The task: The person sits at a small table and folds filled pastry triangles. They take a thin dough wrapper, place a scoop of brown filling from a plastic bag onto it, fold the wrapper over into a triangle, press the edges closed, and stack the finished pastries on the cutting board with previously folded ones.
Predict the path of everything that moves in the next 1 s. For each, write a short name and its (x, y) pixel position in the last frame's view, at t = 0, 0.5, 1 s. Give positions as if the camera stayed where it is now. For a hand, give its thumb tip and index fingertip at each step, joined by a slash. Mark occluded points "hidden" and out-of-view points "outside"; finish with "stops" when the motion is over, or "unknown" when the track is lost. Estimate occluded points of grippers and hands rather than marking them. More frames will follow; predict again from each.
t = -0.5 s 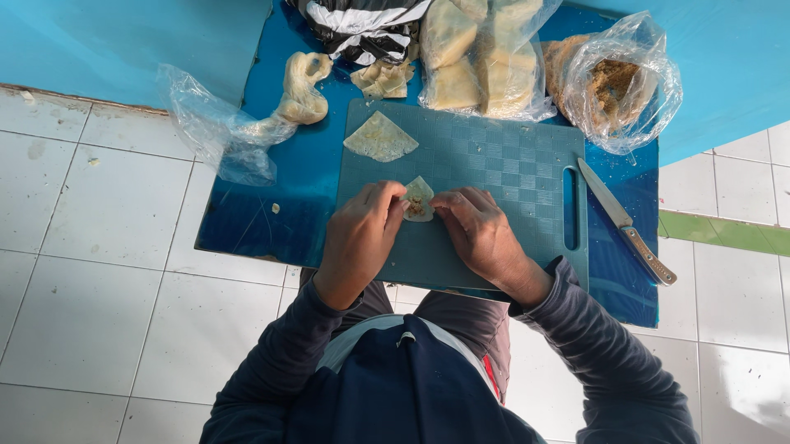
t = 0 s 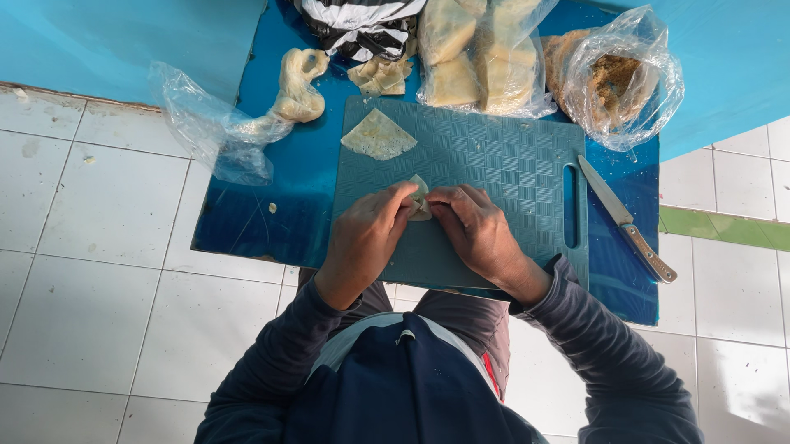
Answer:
left hand: (411, 209)/(413, 185) (414, 216)/(417, 202) (417, 213)/(415, 203)

